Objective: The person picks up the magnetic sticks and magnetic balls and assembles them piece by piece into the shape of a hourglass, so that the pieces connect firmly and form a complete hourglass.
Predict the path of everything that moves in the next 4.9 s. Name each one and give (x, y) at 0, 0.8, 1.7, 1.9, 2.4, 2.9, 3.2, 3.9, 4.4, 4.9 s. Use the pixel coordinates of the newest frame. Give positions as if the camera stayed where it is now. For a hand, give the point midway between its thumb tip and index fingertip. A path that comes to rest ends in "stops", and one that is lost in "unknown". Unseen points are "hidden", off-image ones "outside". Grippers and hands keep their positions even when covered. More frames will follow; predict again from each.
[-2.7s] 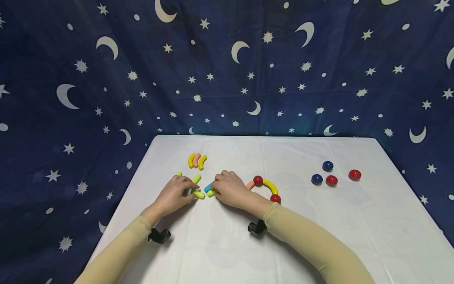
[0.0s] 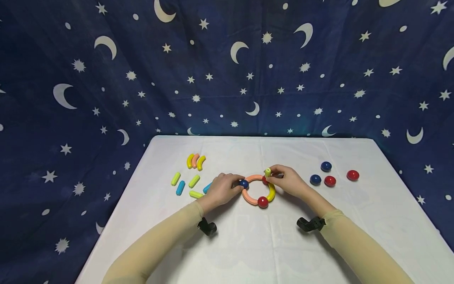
magnetic ring of curved sticks and balls: (258, 191) (260, 188) (259, 188) (259, 188) (259, 188) (258, 188) (257, 186) (247, 189) stops
light green straight magnetic stick: (267, 174) (273, 179) (273, 180) (273, 180) (273, 180) (273, 179) (274, 181) (256, 194) stops
blue straight magnetic stick: (207, 188) hidden (215, 185) (229, 173) (249, 168) (249, 167) (251, 165) (254, 168) stops
light green straight magnetic stick: (196, 194) (196, 194) (196, 194) (196, 194) (196, 194) (196, 194) (196, 194) (199, 194) (222, 186) (232, 180)
left hand: (246, 184) (239, 177) (215, 187) (229, 178) (250, 170) (244, 171) (220, 178) (197, 197) (222, 189) (233, 184)
right hand: (268, 177) (275, 185) (275, 185) (274, 186) (274, 186) (274, 186) (274, 189) (266, 202) (259, 175) (257, 177)

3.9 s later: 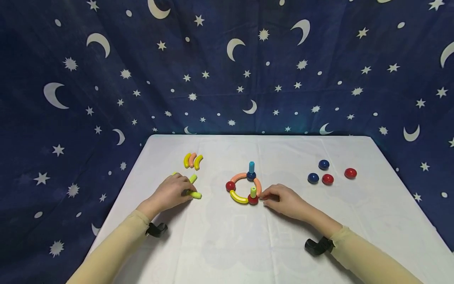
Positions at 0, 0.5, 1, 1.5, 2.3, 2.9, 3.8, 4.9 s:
blue straight magnetic stick: (252, 167) (252, 167) (253, 168) (258, 170) stops
light green straight magnetic stick: (195, 194) (218, 186) (229, 180) (233, 177) (234, 175) (233, 175) (233, 175) (238, 173)
red magnetic ball: (328, 179) (328, 179) (328, 179) (328, 179) (328, 179) (328, 180) (326, 166) (244, 168)
left hand: (194, 197) (219, 189) (230, 183) (236, 179) (237, 180) (236, 180) (238, 173) (242, 173)
right hand: (264, 200) (257, 174) (255, 176) (260, 179) (284, 172) (330, 178) (328, 166) (245, 168)

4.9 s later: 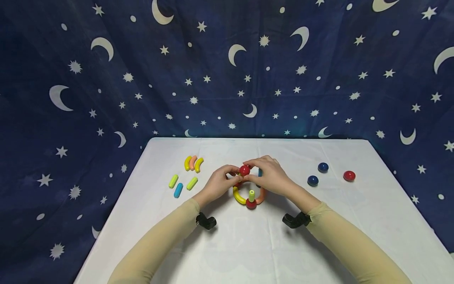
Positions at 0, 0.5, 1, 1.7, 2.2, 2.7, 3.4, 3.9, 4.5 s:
red magnetic ball: (245, 170) (246, 170) (249, 172) (249, 172) (249, 175) (250, 178) stops
left hand: (243, 175) (245, 176) (248, 177) (250, 176) (252, 175) (253, 179) (252, 183) (245, 181) (223, 179)
right hand: (246, 171) (256, 175) (254, 176) (252, 196) (252, 194) (252, 194) (253, 194) (259, 193) (267, 186)

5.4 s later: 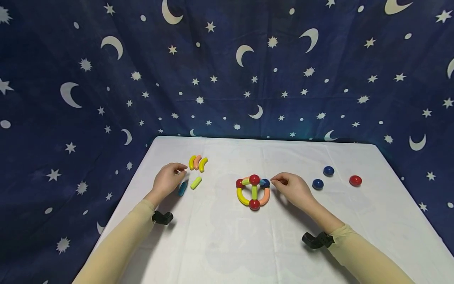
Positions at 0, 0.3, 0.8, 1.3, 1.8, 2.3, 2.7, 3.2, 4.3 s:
blue straight magnetic stick: (182, 189) (183, 190) (186, 185) (231, 167) (252, 170) stops
light green straight magnetic stick: (196, 182) (196, 182) (196, 182) (196, 182) (196, 182) (196, 182) (196, 182) (197, 182) (264, 180)
left hand: (187, 171) (182, 184) (186, 189) (233, 169) (253, 171) (254, 178) (210, 176) (195, 186) (251, 185)
right hand: (274, 183) (275, 182) (273, 180) (256, 181) (253, 181) (254, 181) (254, 181) (256, 181) (265, 181)

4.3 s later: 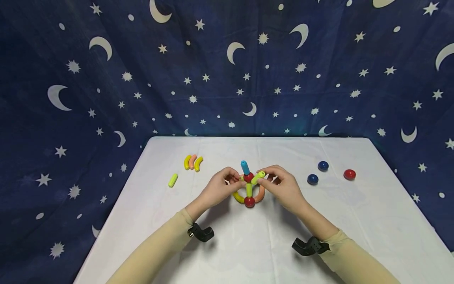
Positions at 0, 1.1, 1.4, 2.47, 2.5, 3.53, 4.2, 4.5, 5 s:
dark blue magnetic ball: (313, 179) (313, 179) (312, 179) (242, 157) (241, 157) (245, 157) (242, 160) stops
dark blue magnetic ball: (323, 166) (323, 166) (323, 166) (323, 166) (323, 166) (323, 166) (321, 164) (321, 166) (272, 158)
left hand: (245, 182) (255, 175) (256, 174) (255, 177) (254, 177) (256, 177) (259, 174) stops
right hand: (259, 178) (272, 169) (314, 176) (245, 157) (244, 157) (248, 157) (324, 157) (325, 166) (275, 158)

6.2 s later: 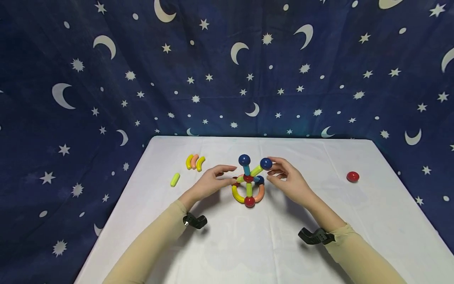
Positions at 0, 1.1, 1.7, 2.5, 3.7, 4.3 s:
yellow curved magnetic stick: (189, 162) (190, 159) (191, 151) (261, 149) (258, 153) (254, 152)
left hand: (236, 174) (187, 163) (191, 153) (261, 151) (257, 151) (248, 157)
right hand: (270, 167) (261, 180) (260, 180) (260, 179) (260, 179) (272, 153)

